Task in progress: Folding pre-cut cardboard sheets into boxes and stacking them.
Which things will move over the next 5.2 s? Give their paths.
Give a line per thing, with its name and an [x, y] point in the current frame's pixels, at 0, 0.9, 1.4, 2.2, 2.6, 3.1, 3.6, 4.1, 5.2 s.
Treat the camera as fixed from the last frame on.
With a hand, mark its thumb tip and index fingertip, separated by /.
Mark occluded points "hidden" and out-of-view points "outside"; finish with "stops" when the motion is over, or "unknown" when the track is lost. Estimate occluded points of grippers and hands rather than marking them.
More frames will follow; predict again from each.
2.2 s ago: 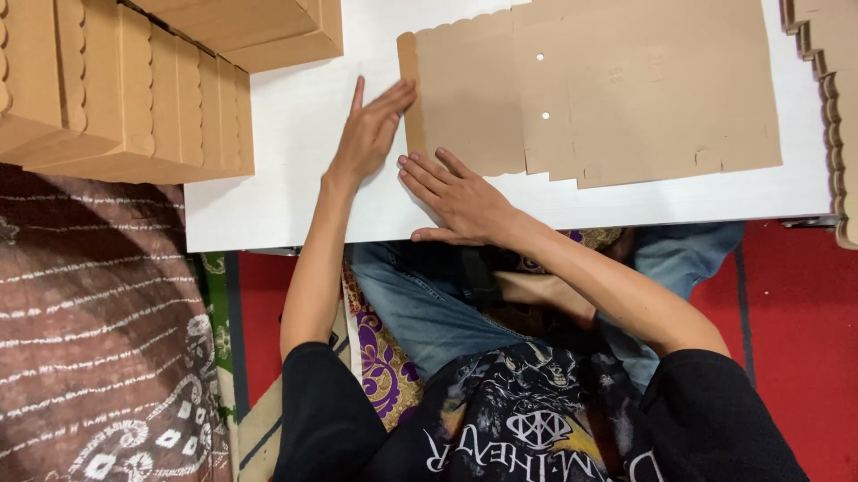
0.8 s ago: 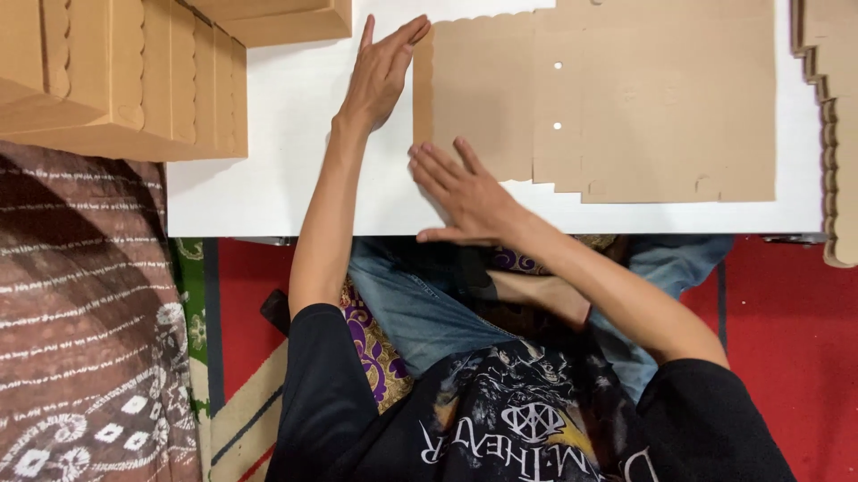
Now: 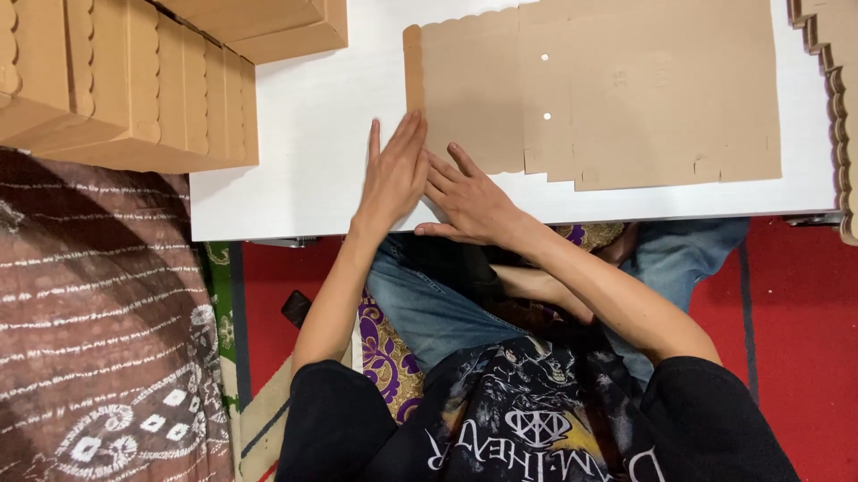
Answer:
flat pre-cut brown cardboard sheet: [594, 88] [591, 87] [585, 87] [582, 88] [581, 90] stops
left hand: [423, 151]/[426, 120] [409, 42]/[420, 59] [403, 50]/[404, 69] [404, 54]/[422, 56] [402, 67]/[422, 44] [406, 80]/[416, 48] [409, 84]/[418, 56] [398, 78]/[416, 57] [389, 72]/[416, 57]
right hand: [413, 233]/[408, 173] [390, 129]/[394, 66] [409, 221]/[400, 156] [409, 209]/[399, 144] [397, 182]/[392, 113] [409, 200]/[396, 143] [415, 238]/[400, 172] [398, 158]/[394, 91] [409, 226]/[393, 154]

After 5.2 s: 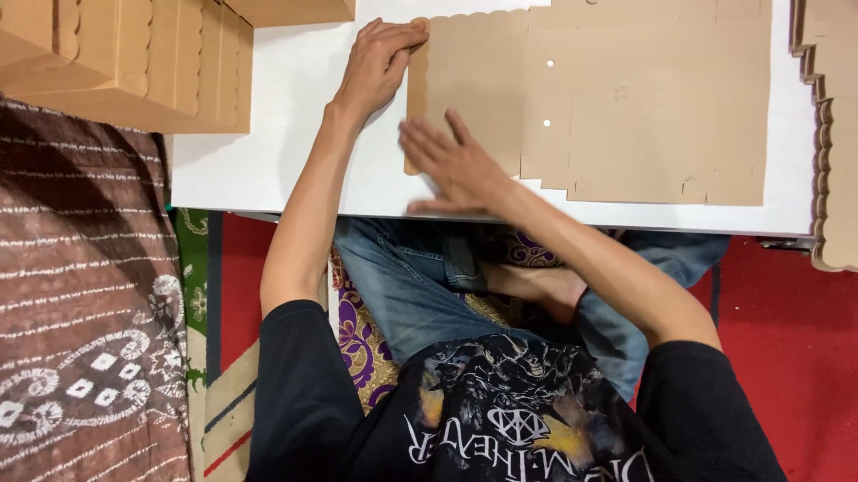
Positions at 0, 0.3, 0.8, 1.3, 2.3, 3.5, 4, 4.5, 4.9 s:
left hand: [400, 50]/[429, 38] [401, 88]/[426, 64] [397, 99]/[423, 69] [404, 52]/[428, 28] [404, 124]/[425, 103] [396, 43]/[407, 46] [396, 47]/[405, 50] [397, 53]/[422, 44] [392, 53]/[413, 49]
right hand: [406, 210]/[397, 136] [410, 226]/[400, 157] [410, 226]/[401, 156] [406, 158]/[404, 93] [411, 230]/[403, 163] [402, 144]/[404, 79] [399, 198]/[400, 126] [389, 138]/[398, 69] [397, 233]/[397, 160]

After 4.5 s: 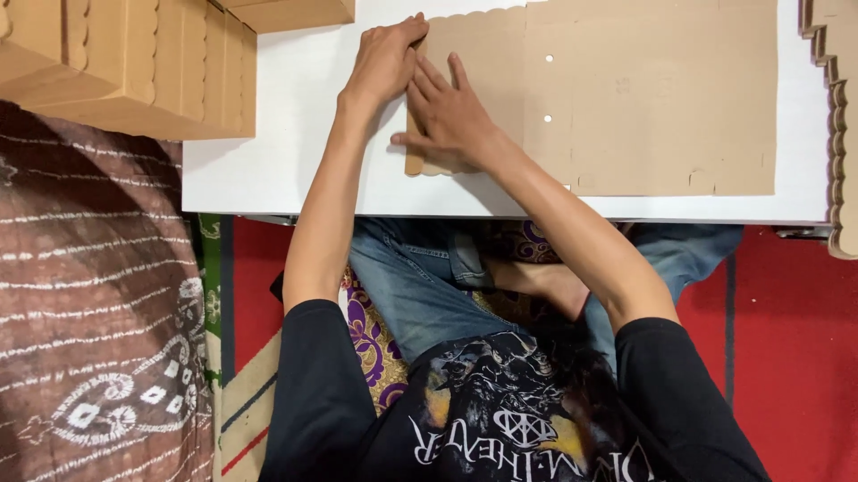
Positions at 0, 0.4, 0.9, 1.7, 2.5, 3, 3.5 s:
left hand: [396, 54]/[421, 44] [391, 55]/[412, 50] [402, 163]/[427, 136] [407, 68]/[412, 63] [402, 32]/[402, 57] [412, 69]/[423, 48] [405, 55]/[421, 42]
right hand: [389, 140]/[398, 71] [400, 234]/[398, 161] [400, 236]/[404, 171] [403, 233]/[404, 168] [377, 126]/[401, 63] [397, 228]/[416, 159] [380, 126]/[404, 63]

